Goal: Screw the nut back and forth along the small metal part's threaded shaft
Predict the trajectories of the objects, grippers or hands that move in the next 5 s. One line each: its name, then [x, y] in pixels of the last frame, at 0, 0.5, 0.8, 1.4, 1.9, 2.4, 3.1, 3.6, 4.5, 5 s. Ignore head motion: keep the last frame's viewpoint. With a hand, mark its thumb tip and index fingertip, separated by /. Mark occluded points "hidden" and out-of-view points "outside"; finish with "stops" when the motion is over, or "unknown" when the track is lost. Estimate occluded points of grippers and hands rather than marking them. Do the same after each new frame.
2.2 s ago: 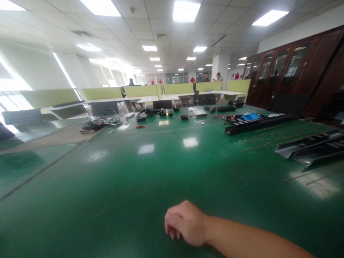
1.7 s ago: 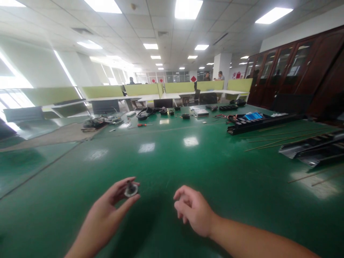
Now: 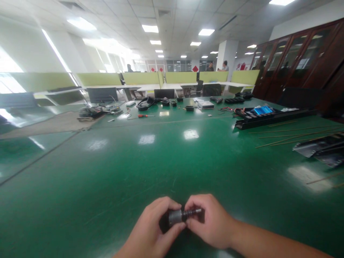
small nut: hidden [184, 216] [184, 218] [186, 216] [186, 216] [185, 214] [186, 213] [186, 212] stops
left hand: [178, 223]/[180, 212] [181, 224]/[182, 218] [181, 225]/[182, 219] [179, 223]/[179, 215] [178, 222]/[179, 214] [178, 221]/[178, 214] [176, 221]/[176, 211] [175, 219]/[175, 210] stops
right hand: [189, 224]/[188, 221] [188, 223]/[187, 223] [188, 223]/[188, 225] [189, 219]/[189, 222] [189, 219]/[189, 221] [185, 219]/[188, 220] [186, 217]/[189, 219] [186, 215]/[190, 218] stops

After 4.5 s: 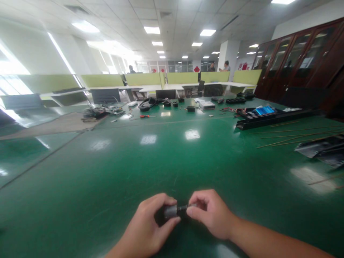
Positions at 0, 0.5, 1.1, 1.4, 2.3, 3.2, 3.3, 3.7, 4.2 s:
left hand: [174, 217]/[175, 207] [174, 215]/[174, 206] [174, 215]/[174, 207] [173, 215]/[173, 206] [173, 216]/[173, 206] [173, 216]/[173, 206] [173, 216]/[173, 206] [171, 214]/[170, 204] [171, 212]/[169, 203]

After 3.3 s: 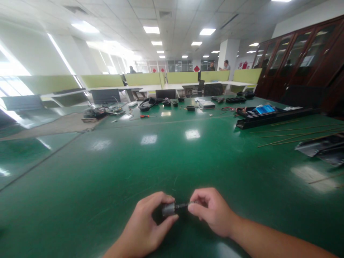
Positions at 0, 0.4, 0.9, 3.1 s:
left hand: [173, 215]/[173, 205] [171, 214]/[170, 203] [171, 212]/[169, 202] [144, 215]/[138, 191]
right hand: [188, 208]/[192, 212] [188, 206]/[194, 210] [189, 205]/[195, 210] [182, 205]/[182, 217]

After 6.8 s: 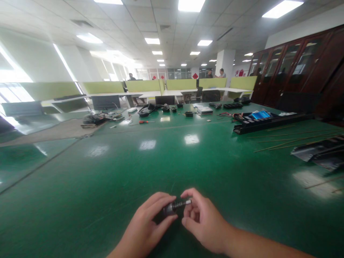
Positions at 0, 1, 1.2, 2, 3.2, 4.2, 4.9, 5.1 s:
small metal part with threaded shaft: [174, 207] [179, 216] [180, 217] [179, 217] [179, 217] [177, 216] stops
left hand: [171, 215]/[177, 202] [176, 222]/[179, 212] [177, 222]/[179, 213] [176, 223]/[178, 213] [176, 223]/[178, 212] [174, 222]/[177, 211] stops
right hand: [184, 222]/[180, 202] [186, 223]/[183, 217] [185, 222]/[184, 218] [185, 223]/[185, 218] stops

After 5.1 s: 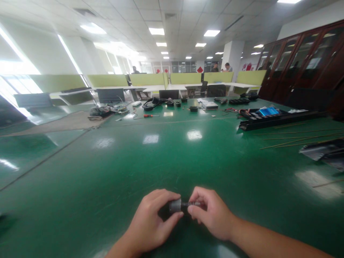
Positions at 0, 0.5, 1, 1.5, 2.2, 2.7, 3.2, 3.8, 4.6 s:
small metal part with threaded shaft: [181, 206] [181, 205] [180, 205] [179, 204] [178, 202] [177, 201] [176, 199] [175, 198] [166, 185]
left hand: [179, 212]/[180, 200] [178, 211]/[181, 200] [177, 211]/[179, 200] [177, 208]/[179, 197] [175, 208]/[177, 197] [175, 207]/[177, 196] [174, 205]/[176, 195] [172, 203]/[175, 193] [167, 191]/[164, 180]

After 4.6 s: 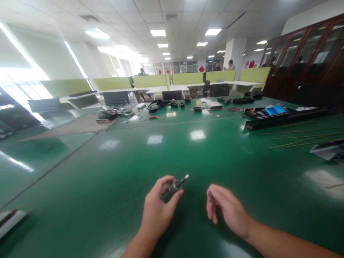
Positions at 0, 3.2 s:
right hand: [211, 188]/[209, 204] [198, 251]/[195, 243]

